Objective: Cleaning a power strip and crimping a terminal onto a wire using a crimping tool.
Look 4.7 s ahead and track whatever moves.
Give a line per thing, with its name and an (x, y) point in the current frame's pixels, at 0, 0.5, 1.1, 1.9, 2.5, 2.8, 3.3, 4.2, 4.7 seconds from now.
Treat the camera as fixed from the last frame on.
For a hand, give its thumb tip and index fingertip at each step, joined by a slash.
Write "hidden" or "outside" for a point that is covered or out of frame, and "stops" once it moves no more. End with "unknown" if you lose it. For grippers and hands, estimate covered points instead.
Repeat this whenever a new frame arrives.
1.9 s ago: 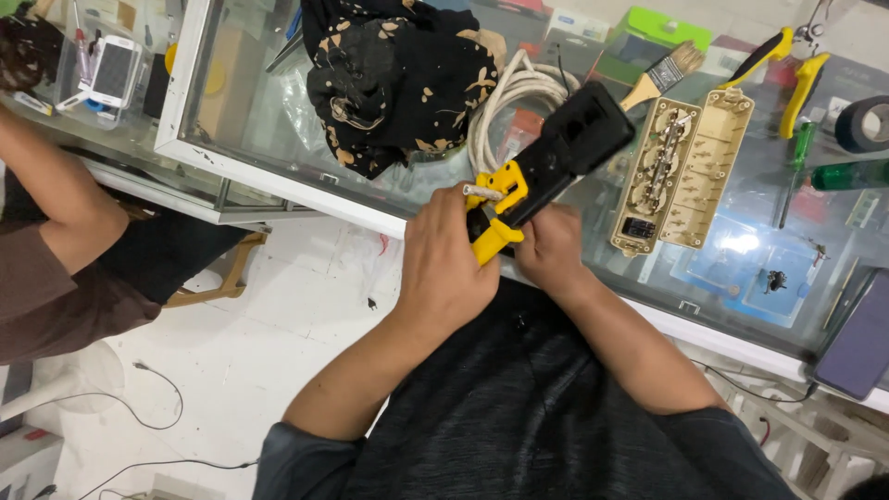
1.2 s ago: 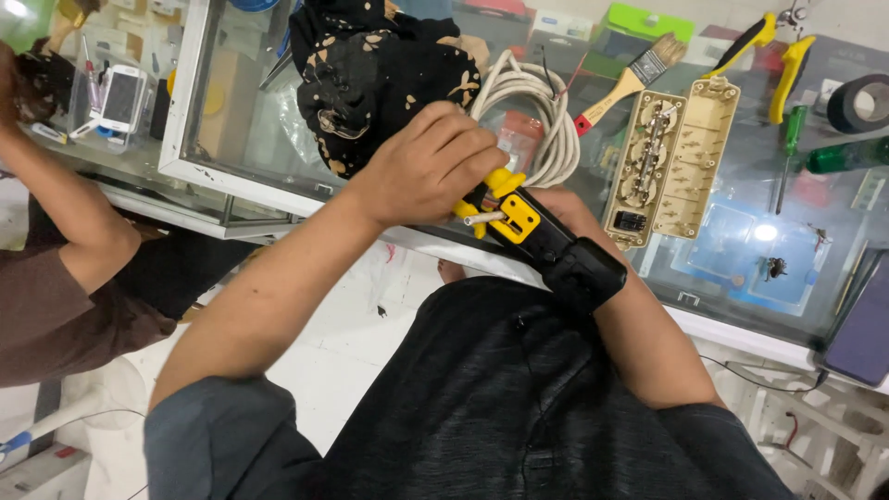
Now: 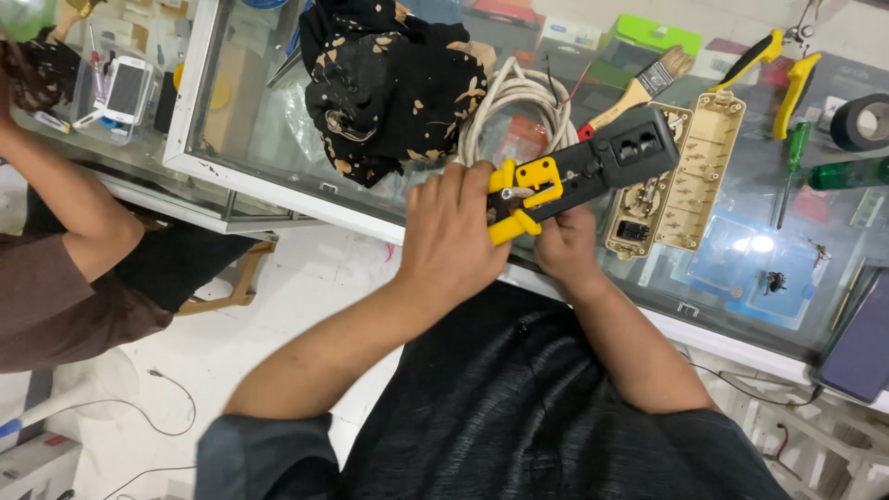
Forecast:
yellow and black crimping tool: (556, 183) (537, 232) (518, 275) (493, 201) (519, 247) (510, 231) (492, 206) (515, 244) (490, 207)
left hand: (497, 230)/(488, 163) (473, 179)/(498, 162) (561, 201)/(588, 246) (515, 271)/(478, 230) (474, 243)/(495, 192) (486, 191)/(558, 246) (511, 276)/(476, 220) (505, 202)/(525, 175) (493, 278)/(475, 231)
right hand: (548, 202)/(528, 195) (512, 218)/(511, 226) (526, 233)/(503, 230) (506, 220)/(500, 214) (512, 235)/(509, 246) (524, 244)/(488, 216) (503, 223)/(496, 226) (521, 235)/(510, 238) (506, 225)/(499, 231)

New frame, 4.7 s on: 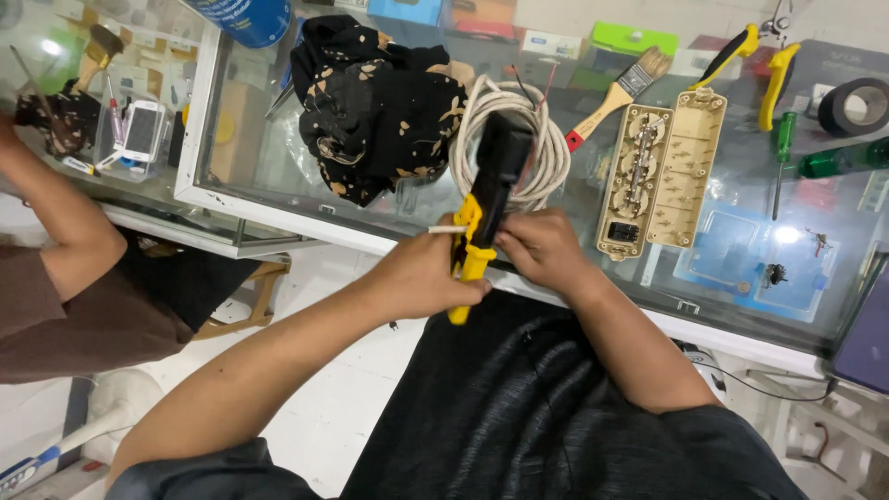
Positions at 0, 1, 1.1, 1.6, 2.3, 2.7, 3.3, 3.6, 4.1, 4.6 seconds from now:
yellow and black crimping tool: (482, 215) (477, 223) (478, 224) (472, 215) (479, 203) (487, 187) (493, 185) (490, 181) (488, 163) (486, 167)
coiled white cable: (514, 146) (519, 147) (519, 148) (527, 149) (530, 147) (531, 146) (534, 145) (535, 146) (540, 143) (535, 149)
left hand: (487, 285)/(469, 239) (509, 281)/(471, 220) (498, 280)/(462, 223) (482, 274)/(480, 258) (474, 264)/(479, 241) (459, 223)/(470, 251) (476, 240)/(462, 255) (464, 235)/(456, 256) (466, 212)/(460, 251) (462, 214)/(451, 249)
right hand: (500, 231)/(494, 238) (493, 237)/(488, 231) (493, 238)/(493, 231) (489, 234)/(492, 227) (497, 222)/(499, 219) (500, 214)/(503, 215) (500, 212)/(501, 213) (503, 213)/(502, 214) (512, 200)/(500, 212) (516, 200)/(508, 218)

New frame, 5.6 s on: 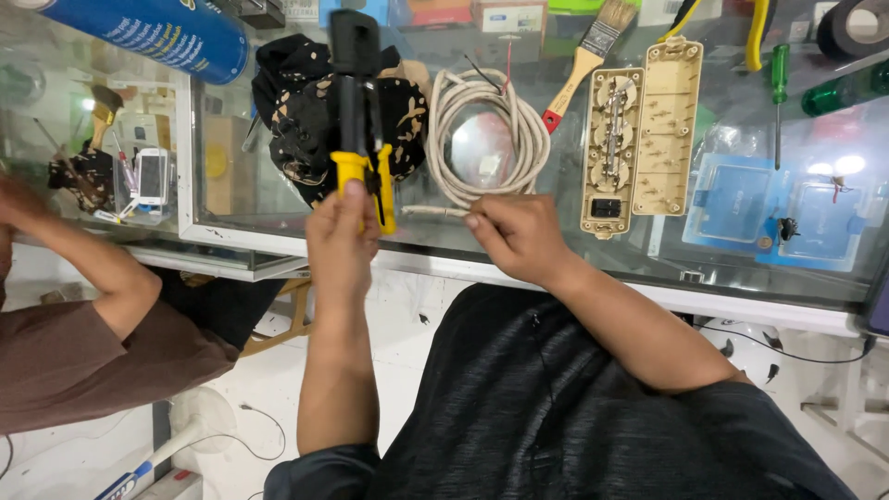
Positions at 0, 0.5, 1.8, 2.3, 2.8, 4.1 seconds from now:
left hand: (357, 185)/(372, 221) (364, 173)/(354, 195) (447, 214)/(444, 205) (460, 212)/(451, 233) (443, 227)/(446, 199) (441, 255)/(441, 272)
right hand: (472, 210)/(475, 229) (503, 188)/(500, 213) (468, 211)/(463, 218) (475, 215)/(462, 211) (468, 222)/(462, 228) (452, 249)/(457, 253)

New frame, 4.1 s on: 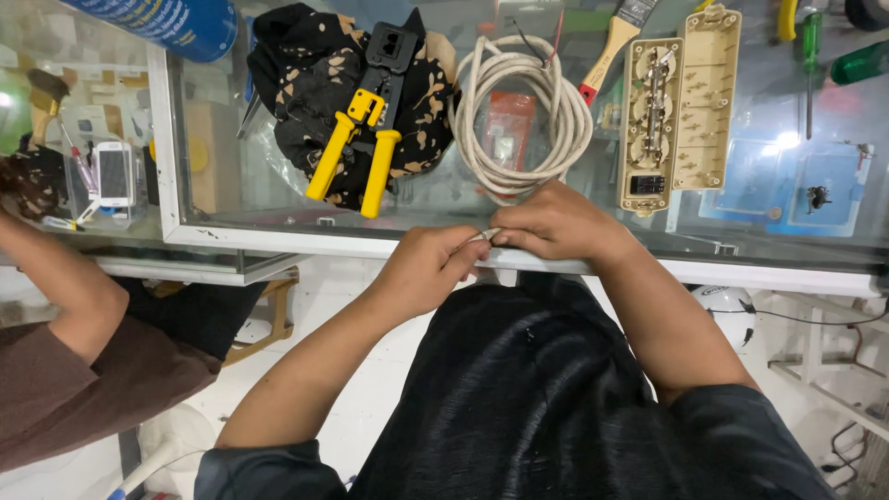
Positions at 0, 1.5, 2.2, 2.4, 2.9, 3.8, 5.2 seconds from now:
coiled white cable: (521, 118) (532, 115) (539, 123) (541, 122) (548, 120) (554, 114) (555, 141)
short piece of white cable sheath: (475, 239) hidden (486, 193) stops
left hand: (483, 243)/(481, 261) (426, 289)/(425, 259) (543, 281)/(534, 239) (555, 260)/(561, 244) (542, 275)/(545, 260) (503, 238)/(505, 209) (605, 216)/(623, 220)
right hand: (497, 236)/(497, 240) (512, 193)/(509, 211) (561, 246)/(541, 229) (560, 249)/(544, 238) (548, 253)/(539, 247) (578, 232)/(564, 226) (672, 205)/(664, 202)

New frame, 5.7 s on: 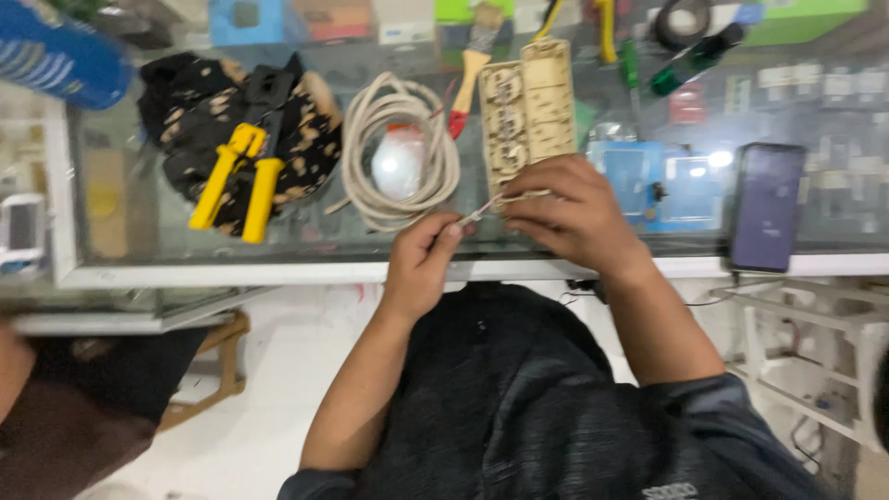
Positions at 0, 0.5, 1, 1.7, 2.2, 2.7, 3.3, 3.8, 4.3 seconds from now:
left hand: (453, 226)/(470, 225) (459, 223)/(474, 230) (459, 224)/(475, 237) (471, 232)/(484, 248) (485, 223)/(485, 228) (484, 214)/(487, 224) (463, 210)/(468, 225) (454, 214)/(464, 235) (423, 218)/(441, 246)
right hand: (505, 215)/(500, 212) (529, 233)/(507, 229) (500, 208)/(493, 205) (486, 204)/(487, 204) (557, 156)/(544, 134) (546, 197)/(546, 176) (511, 223)/(513, 191) (514, 214)/(512, 179) (510, 191)/(477, 161)

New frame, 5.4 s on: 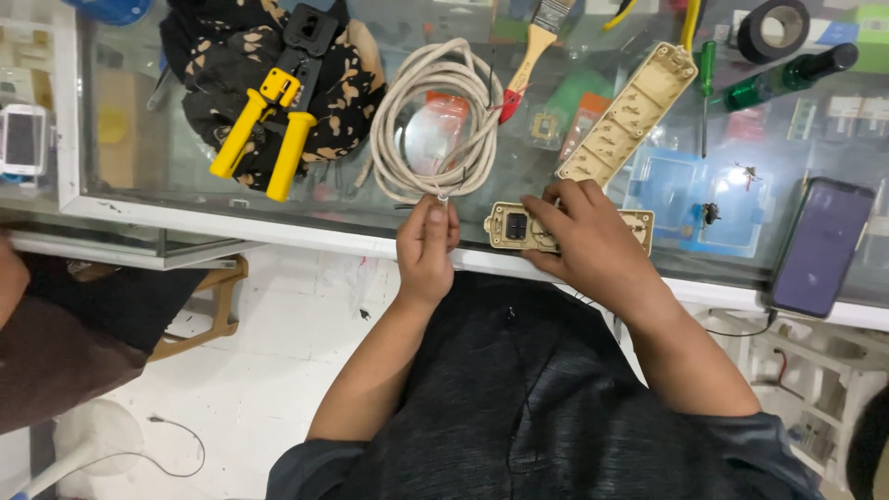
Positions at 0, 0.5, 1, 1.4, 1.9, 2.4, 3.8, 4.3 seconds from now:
coiled white cable: (436, 122) (435, 135) (434, 139) (432, 139) (435, 137) (439, 136) (427, 138) (423, 122)
beige power strip body with switch: (569, 229) (564, 199) stops
beige power strip cover: (626, 119) (638, 96) stops
left hand: (435, 206)/(457, 232) (454, 216)/(469, 233) (499, 233)/(497, 248) (494, 232)/(492, 253) (493, 231)/(493, 253) (493, 251)/(503, 260) (476, 226)/(488, 231) (379, 165)/(373, 150)
right hand: (533, 253)/(527, 203) (523, 213)/(535, 165) (535, 247)/(536, 228) (520, 246)/(512, 235) (517, 251)/(511, 245) (505, 252)/(496, 231) (460, 178)/(463, 210) (416, 214)/(411, 208)

